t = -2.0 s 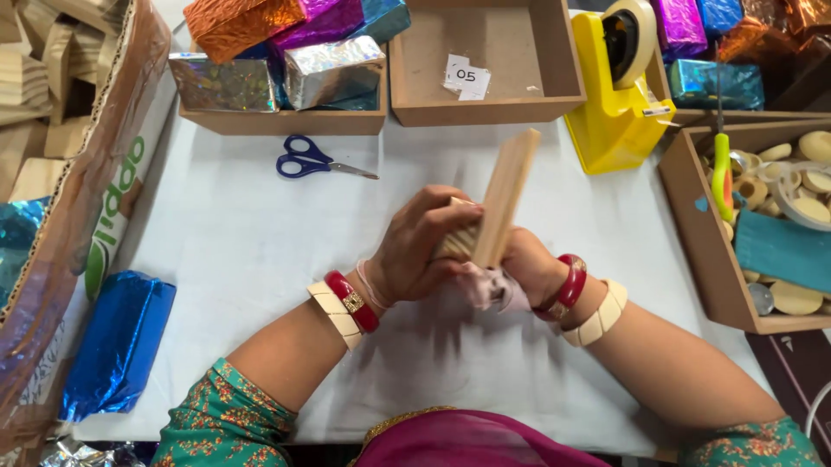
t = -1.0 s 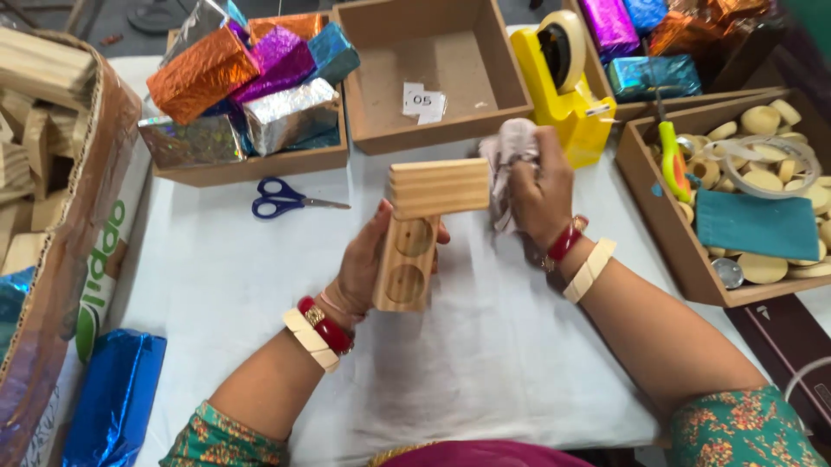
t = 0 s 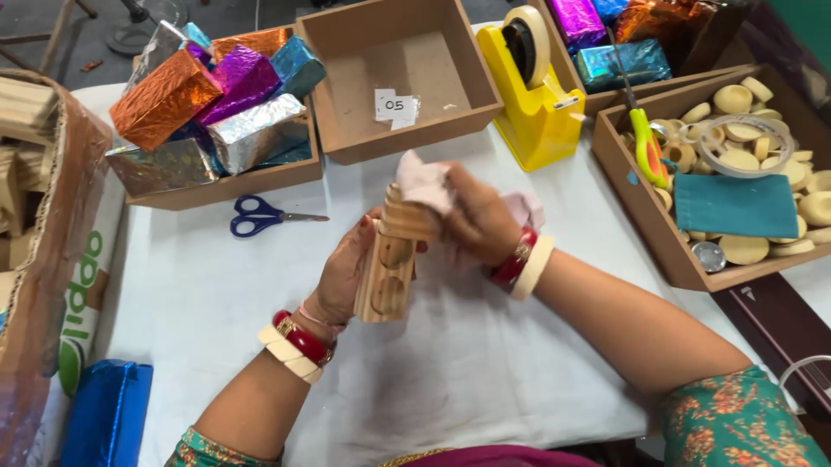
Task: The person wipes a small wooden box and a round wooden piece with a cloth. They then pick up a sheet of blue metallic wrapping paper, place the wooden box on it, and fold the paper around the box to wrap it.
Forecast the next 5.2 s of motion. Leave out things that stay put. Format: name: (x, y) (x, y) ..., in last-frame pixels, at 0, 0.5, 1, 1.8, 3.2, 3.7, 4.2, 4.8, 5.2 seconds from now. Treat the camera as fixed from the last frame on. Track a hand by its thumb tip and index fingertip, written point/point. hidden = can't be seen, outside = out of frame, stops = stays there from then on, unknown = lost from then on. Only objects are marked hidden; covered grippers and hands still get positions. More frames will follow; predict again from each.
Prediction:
small wooden box with swivel lid: (393, 256) (400, 228) (381, 227) (397, 257) (400, 288) (384, 242) (376, 239) (380, 246) (374, 241)
pale pink cloth: (435, 185) (448, 273) (402, 259) (448, 192) (469, 213) (454, 165) (435, 200) (439, 196) (442, 175)
left hand: (366, 216)/(406, 207) (363, 245)/(361, 200) (343, 219)/(415, 208) (351, 225)/(408, 226) (375, 231)/(411, 229) (326, 210)/(387, 210) (319, 210)/(373, 201) (333, 208)/(379, 202) (328, 214)/(365, 197)
right hand: (442, 209)/(431, 173) (429, 280)/(429, 275) (411, 269)/(399, 225) (463, 209)/(443, 180) (413, 254)/(401, 205) (447, 182)/(439, 176) (452, 240)/(431, 240) (426, 243)/(396, 208) (460, 205)/(429, 160)

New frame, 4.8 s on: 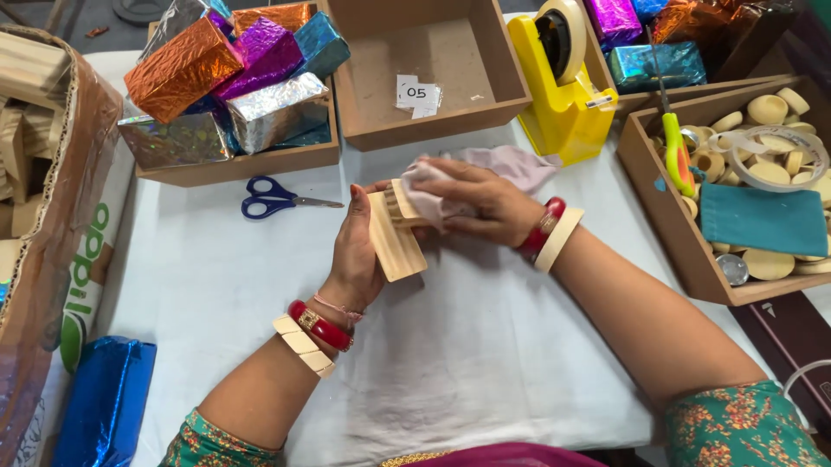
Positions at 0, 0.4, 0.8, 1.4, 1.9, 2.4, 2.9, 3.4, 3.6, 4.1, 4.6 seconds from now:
small wooden box with swivel lid: (397, 228) (392, 223) (419, 217) (409, 211) (396, 246) (405, 231) (414, 216) (403, 209) (404, 207) (416, 207) (409, 211)
pale pink cloth: (461, 179) (466, 157) (466, 187) (475, 183) (455, 207) (423, 225) (506, 225) (410, 253) (424, 244) (464, 232) (432, 260)
left hand: (351, 187)/(397, 183) (346, 192)/(384, 178) (413, 222)/(409, 192) (389, 215)/(386, 184) (355, 225)/(406, 189) (352, 208)/(391, 187) (391, 219)/(390, 175) (353, 192)/(410, 177) (361, 199)/(405, 176) (423, 240)/(400, 187) (393, 200)/(415, 179)
right hand: (445, 228)/(417, 189) (482, 189)/(454, 141) (467, 215)/(441, 175) (463, 203)/(460, 189) (426, 271)/(415, 264) (390, 310)/(362, 240) (455, 219)/(459, 194) (426, 265)/(422, 221) (420, 271)/(394, 241) (453, 249)/(432, 223) (420, 256)/(420, 235)

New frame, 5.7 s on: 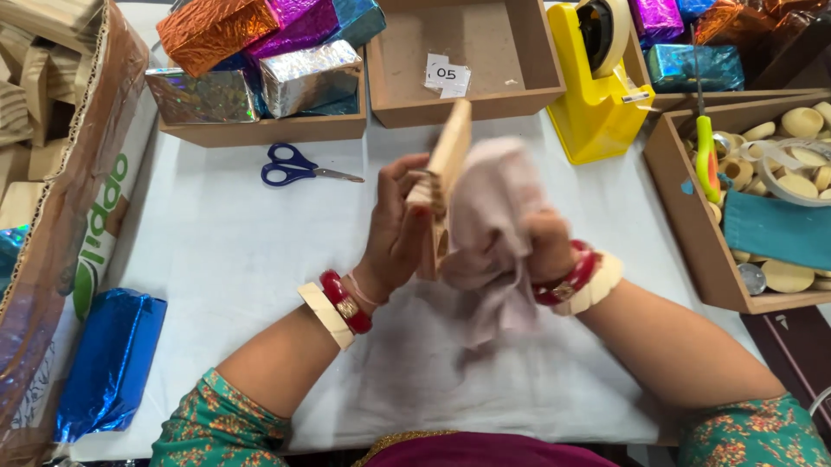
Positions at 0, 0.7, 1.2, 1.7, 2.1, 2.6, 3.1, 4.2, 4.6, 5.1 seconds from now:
small wooden box with swivel lid: (436, 195) (416, 214) (410, 215) (442, 202) (426, 202) (440, 194) (424, 256) (378, 189) (408, 192) (412, 199)
pale pink cloth: (491, 227) (510, 196) (449, 239) (501, 201) (449, 278) (492, 204) (463, 257) (497, 148) (462, 221) (481, 195)
left hand: (408, 196)/(416, 158) (388, 175)/(441, 192) (404, 173)/(463, 179) (419, 199)/(436, 163) (389, 167)/(441, 171) (406, 185)/(429, 163) (423, 188)/(470, 190) (341, 161)/(405, 165) (372, 174)/(434, 175) (384, 184)/(425, 169)
right hand: (458, 252)/(451, 221) (485, 211)/(486, 173) (451, 278)/(428, 240) (468, 232)/(452, 217) (441, 291)/(420, 269) (454, 261)/(445, 219) (452, 220)/(431, 190) (496, 197)/(481, 189) (444, 271)/(413, 245) (443, 262)/(424, 215)

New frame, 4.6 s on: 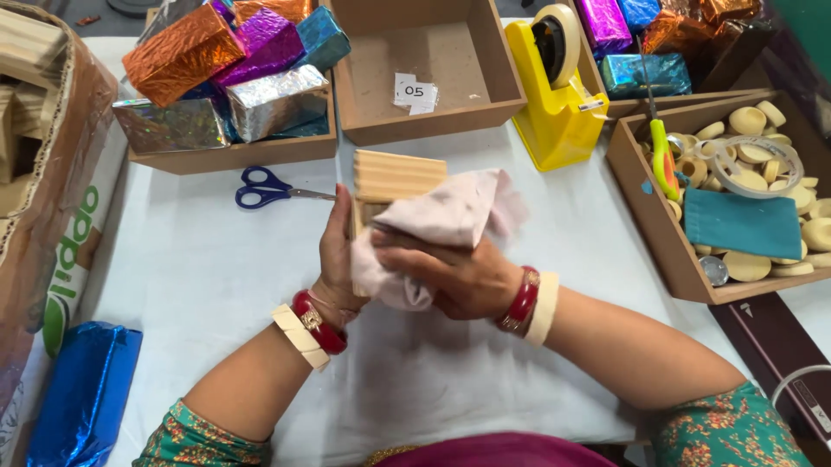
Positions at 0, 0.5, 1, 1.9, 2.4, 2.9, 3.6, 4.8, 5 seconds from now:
small wooden box with swivel lid: (383, 201) (385, 208) (386, 205) (425, 229) (427, 218) (458, 183) (429, 188) stops
pale pink cloth: (435, 227) (452, 201) (449, 248) (536, 177) (496, 193) (606, 185) (552, 200) stops
round wooden cup piece: hidden hidden hidden hidden hidden hidden hidden (815, 35) (528, 135)
round wooden cup piece: hidden hidden hidden hidden hidden hidden hidden (762, 76) (528, 189)
left hand: (345, 185)/(407, 183) (357, 194)/(398, 177) (340, 190)/(382, 177) (406, 220)/(425, 196) (410, 217)/(401, 193) (466, 253)/(445, 187) (439, 214)/(436, 195) (455, 205)/(474, 194) (421, 196)/(471, 176)
right hand: (422, 277)/(388, 253) (421, 269)/(398, 223) (421, 298)/(403, 264) (550, 177)/(555, 154) (489, 227)/(480, 171) (495, 176)/(496, 153) (758, 135)/(752, 125) (767, 85)/(767, 66) (548, 188)/(525, 166)

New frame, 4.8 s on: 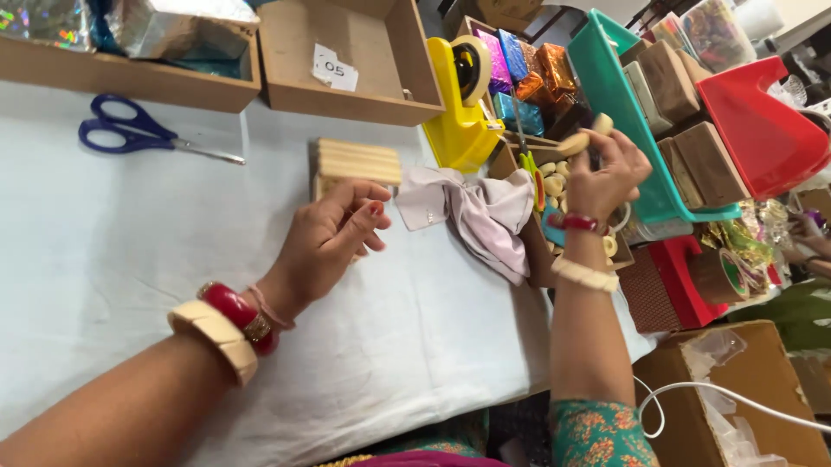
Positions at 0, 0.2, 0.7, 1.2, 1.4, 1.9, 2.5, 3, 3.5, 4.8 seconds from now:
pale pink cloth: (478, 214) (478, 214) (429, 199) (382, 236) (423, 227) (402, 287) (385, 271) (364, 269) (394, 308) (379, 299)
round wooden cup piece: (602, 126) (449, 149) (339, 213) (355, 225) (362, 229) (376, 250) (332, 201) (339, 215) (358, 225) (336, 215)
round wooden cup piece: (574, 144) (442, 200) (335, 254) hidden hidden hidden (338, 239) (345, 244) hidden (348, 247)
left hand: (375, 206)/(385, 198) (346, 191)/(383, 178) (320, 193)/(369, 198) (359, 215)/(384, 224) (379, 239)/(377, 208) (399, 274)/(389, 214) (299, 178)/(358, 184) (311, 209)/(369, 204) (342, 223)/(389, 207) (302, 185)/(372, 201)
right hand: (576, 151)/(578, 138) (458, 201)/(446, 177) (459, 201)/(449, 178) (380, 260)/(376, 224) (389, 254)/(382, 231) (394, 264)/(376, 247) (392, 268)/(394, 251) (366, 274)/(368, 257) (387, 271)/(369, 259) (368, 282)/(358, 259)

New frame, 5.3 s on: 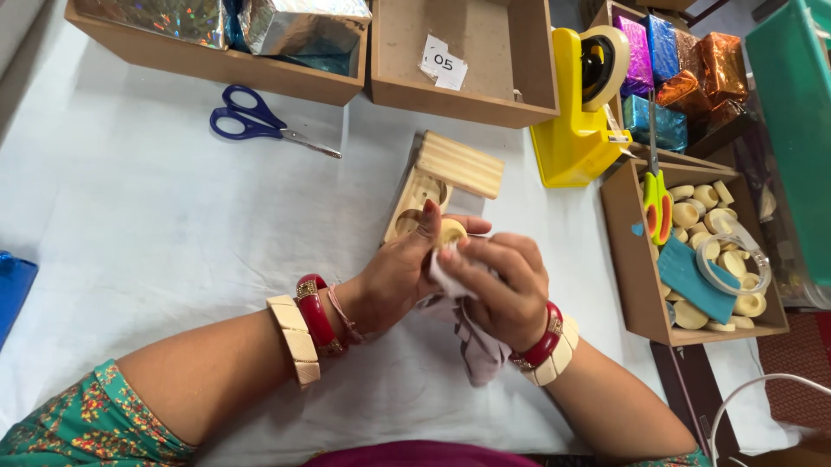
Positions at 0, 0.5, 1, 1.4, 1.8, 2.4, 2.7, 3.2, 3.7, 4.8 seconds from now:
pale pink cloth: (467, 318) (460, 314) (456, 289) (462, 292) (460, 306) (438, 300) (436, 311) (494, 294) (472, 300) (468, 297)
round wooden cup piece: (449, 235) (453, 237) (440, 219) (440, 211) (438, 214) (441, 212) (423, 204) (456, 220) (462, 231) (466, 224)
left hand: (426, 203)/(484, 229) (409, 194)/(482, 224) (422, 200)/(460, 183) (426, 200)/(465, 189) (417, 194)/(464, 195) (411, 195)/(467, 190) (394, 188)/(445, 184) (437, 209)/(479, 208) (460, 244)/(460, 216) (455, 230)/(473, 206)
right hand: (460, 266)/(451, 246) (439, 272)/(432, 250) (455, 262)/(455, 224) (450, 264)/(465, 236) (439, 285)/(448, 269) (421, 284)/(424, 255) (426, 303)/(404, 262) (509, 263)/(514, 226) (466, 257)/(475, 219) (463, 267)/(472, 245)

